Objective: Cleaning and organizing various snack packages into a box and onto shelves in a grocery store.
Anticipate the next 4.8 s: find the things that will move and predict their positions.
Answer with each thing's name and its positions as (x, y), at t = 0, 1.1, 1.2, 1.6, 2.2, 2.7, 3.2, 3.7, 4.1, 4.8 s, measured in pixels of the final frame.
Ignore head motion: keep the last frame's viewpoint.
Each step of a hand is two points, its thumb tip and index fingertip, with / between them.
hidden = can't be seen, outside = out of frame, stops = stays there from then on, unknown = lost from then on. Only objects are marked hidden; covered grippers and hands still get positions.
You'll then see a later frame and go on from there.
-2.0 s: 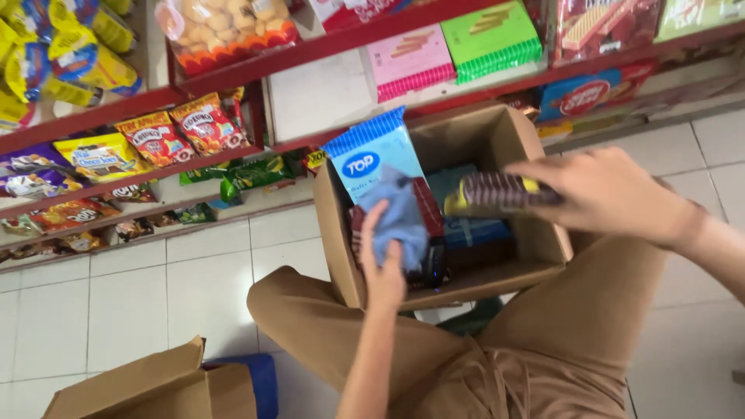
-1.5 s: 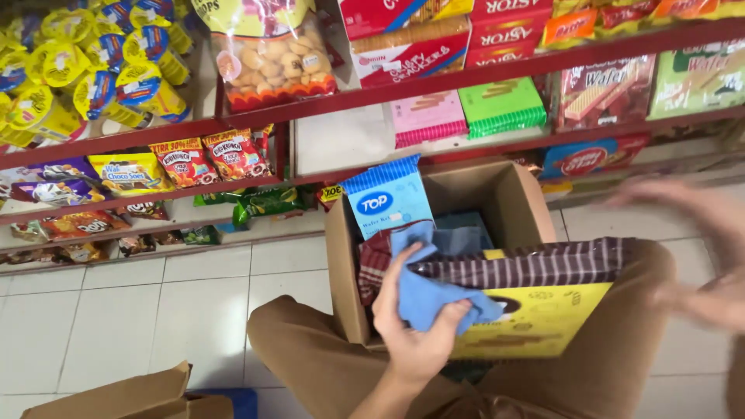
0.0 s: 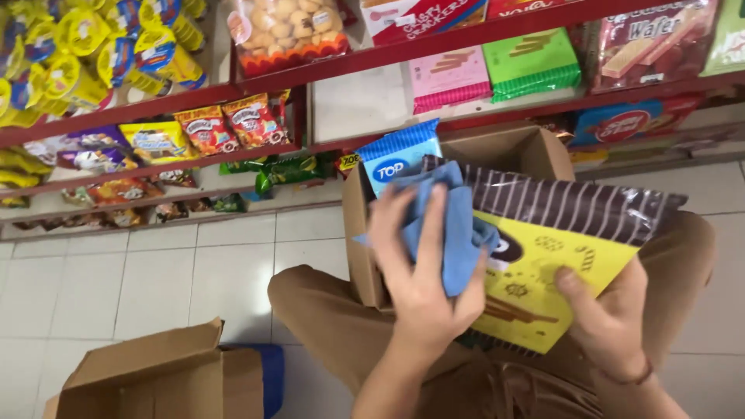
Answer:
yellow TOP wafer pack: (536, 258) (539, 228) (561, 215) (517, 240) (522, 217) (620, 181) (599, 222) (569, 234) (532, 255) (573, 248)
blue cloth: (442, 227) (483, 308) (471, 320) (480, 221) (538, 258) (471, 267) (510, 287) (481, 302) (459, 205) (450, 234)
left hand: (477, 247)/(438, 192) (504, 335)/(520, 316) (483, 347)/(500, 330) (525, 255)/(480, 196) (552, 302)/(583, 268) (480, 294)/(486, 259) (543, 321)/(504, 275) (497, 330)/(495, 295) (475, 231)/(463, 190) (472, 254)/(454, 208)
right hand: (566, 268)/(574, 237) (638, 220)/(592, 199) (667, 210)/(617, 181) (551, 261)/(545, 224) (629, 234)/(578, 215) outside/(719, 171) (623, 201)/(607, 176) (607, 236)/(595, 201) (576, 249)/(572, 220) (653, 243)/(654, 217)

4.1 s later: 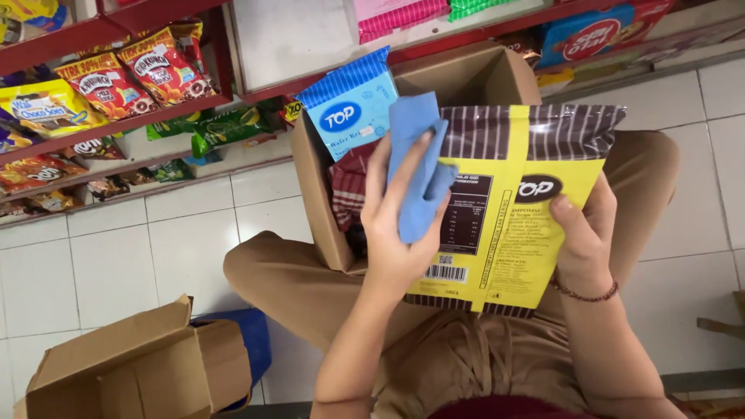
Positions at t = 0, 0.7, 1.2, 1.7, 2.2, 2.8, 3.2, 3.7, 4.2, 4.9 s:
yellow TOP wafer pack: (506, 209) (552, 200) (544, 239) (621, 170) (524, 233) (460, 253) (593, 172) (623, 179) (651, 184) (566, 182)
blue cloth: (419, 165) (413, 206) (488, 210) (461, 269) (478, 196) (512, 211) (556, 263) (476, 223) (452, 168) (452, 168)
red striped cloth: (350, 186) (350, 186) (350, 186) (350, 186) (350, 186) (350, 186) (350, 186) (350, 186) (346, 228) hidden
left hand: (441, 193)/(422, 147) (438, 220)/(413, 169) (541, 250)/(535, 177) (462, 288)/(482, 274) (507, 219)/(485, 143) (582, 250)/(584, 189) (569, 295)/(598, 264) (495, 252)/(502, 215) (430, 200)/(388, 166) (394, 216)/(353, 160)
right hand: (555, 200)/(550, 166) (642, 189)/(645, 156) (583, 215)/(577, 181) (737, 195)/(704, 160) (563, 224)/(563, 190) (588, 206)/(578, 176) (705, 196)/(671, 162) unknown

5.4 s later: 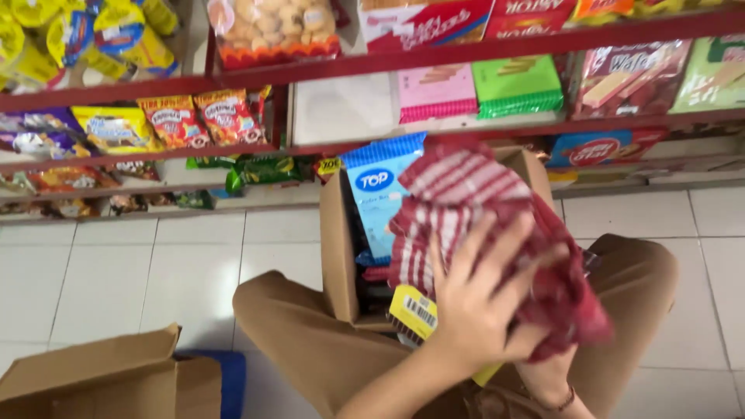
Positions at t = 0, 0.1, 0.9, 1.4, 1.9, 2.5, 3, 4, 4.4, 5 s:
yellow TOP wafer pack: (419, 312) (425, 314) (571, 221) (575, 269) (553, 220) (575, 226) (481, 289) (618, 250) (553, 221) (480, 237)
red striped cloth: (495, 239) (511, 265) (463, 291) (485, 284) (436, 350) (534, 269) (427, 231) (387, 217) (388, 250) (388, 250)
black barcode scanner: (391, 290) (391, 290) (391, 290) (391, 290) (391, 290) (391, 290) (391, 290) (391, 290) (391, 290) (407, 284)
left hand: (554, 315)/(544, 250) (558, 353)/(567, 292) (520, 351)/(530, 304) (480, 278)/(470, 249) (483, 342)/(467, 321) (541, 370)/(589, 303) (435, 240)/(409, 199) (405, 243)/(383, 212) (543, 344)/(510, 249) (454, 290)/(431, 223)
right hand: (516, 312)/(549, 278) (531, 320)/(570, 282) (658, 261)/(614, 219) (655, 304)/(625, 272) (671, 240)/(640, 206) (594, 237)/(555, 216) (552, 277)/(508, 264) (688, 279)/(663, 239) (575, 258)/(604, 233) (535, 260)/(529, 215)

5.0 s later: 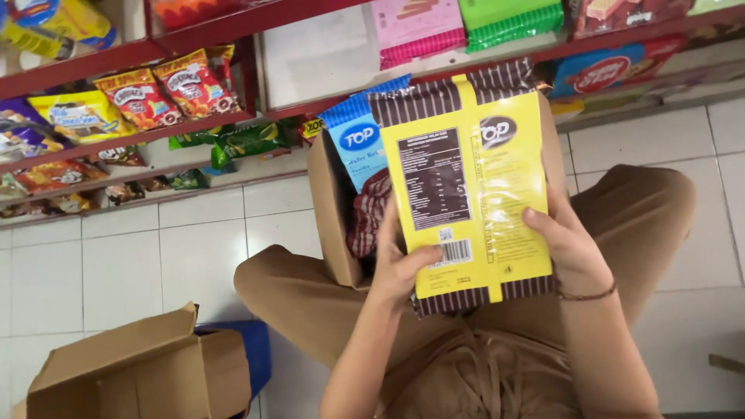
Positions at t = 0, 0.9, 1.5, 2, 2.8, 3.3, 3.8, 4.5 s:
yellow TOP wafer pack: (468, 190) (631, 134) (617, 133) (628, 121) (397, 224) (375, 212) (289, 67) (306, 78)
black barcode scanner: (397, 247) (411, 238) (488, 271) (438, 237) (366, 262) stops
left hand: (442, 250)/(414, 180) (403, 266)/(402, 222) (500, 333)/(475, 281) (435, 270)/(425, 232) (473, 301)/(405, 228) (347, 269)/(355, 222) (300, 201)/(299, 192) (300, 203)/(300, 195)
right hand: (529, 210)/(522, 160) (649, 173)/(651, 144) (631, 169)/(641, 142) (641, 166)/(651, 140) (452, 268)/(441, 235) (415, 231)/(417, 184) (313, 38)/(314, 35) (332, 36)/(342, 37)

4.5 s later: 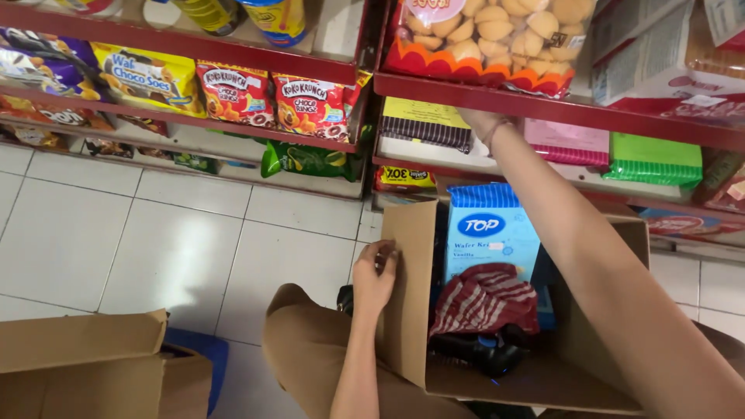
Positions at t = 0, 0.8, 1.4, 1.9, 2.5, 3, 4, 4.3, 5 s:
yellow TOP wafer pack: (427, 121) (427, 129) (427, 129) (427, 129) (427, 129) (454, 135) (467, 142) (473, 134) (486, 133)
red striped cloth: (485, 303) (485, 303) (485, 303) (485, 303) (485, 303) (485, 303) (485, 303) (485, 303) (496, 314)
pink wafer pack: (567, 142) (542, 148) (504, 137) (502, 147) (502, 147) (502, 147) (529, 152) (534, 145) (563, 147)
bright green wafer pack: (654, 161) (654, 161) (654, 161) (632, 172) (609, 168) (607, 169) (648, 171) stops
left hand: (392, 254)/(391, 244) (393, 260)/(391, 250) (393, 256)/(390, 246) (391, 256)/(388, 248) (404, 171)/(385, 146) (443, 133)/(415, 104) (454, 137)/(433, 121) (462, 137)/(440, 113) (461, 280)/(435, 259)
right hand: (456, 87)/(461, 89) (533, 140)/(556, 110) (523, 120)/(535, 112) (621, 167)/(671, 138) (598, 161)/(653, 144) (604, 158)/(643, 147) (560, 171)/(562, 143) (559, 179)/(563, 139) (545, 345)/(546, 321)

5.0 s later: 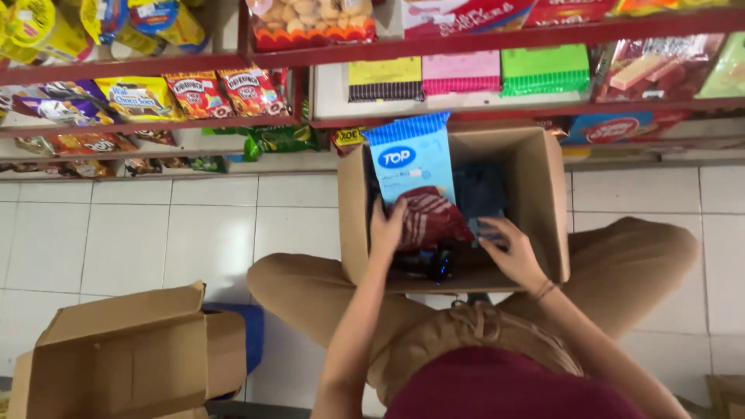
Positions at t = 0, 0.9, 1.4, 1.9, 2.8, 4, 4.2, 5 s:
blue TOP wafer pack: (411, 165) (504, 203) (575, 211) (679, 257) (691, 288) (634, 245) (609, 252) (609, 255)
blue cloth: (480, 192) (480, 192) (480, 192) (480, 192) (478, 178) (520, 284) (478, 249) (540, 244)
red striped cloth: (428, 219) (458, 235) (458, 235) (443, 192) (408, 178) stops
left hand: (404, 201)/(385, 190) (481, 235)/(460, 216) (540, 306)/(555, 282) (408, 195)/(420, 178) (484, 204)/(483, 188) (508, 295)/(526, 259) (498, 274)/(484, 226) (533, 317)/(560, 290)
right hand: (482, 240)/(480, 220) (507, 280)/(516, 228) (600, 248)/(591, 230) (717, 293)/(724, 267) (729, 323)/(730, 302) (669, 261)/(652, 239) (638, 260)/(629, 241) (654, 261)/(650, 239)

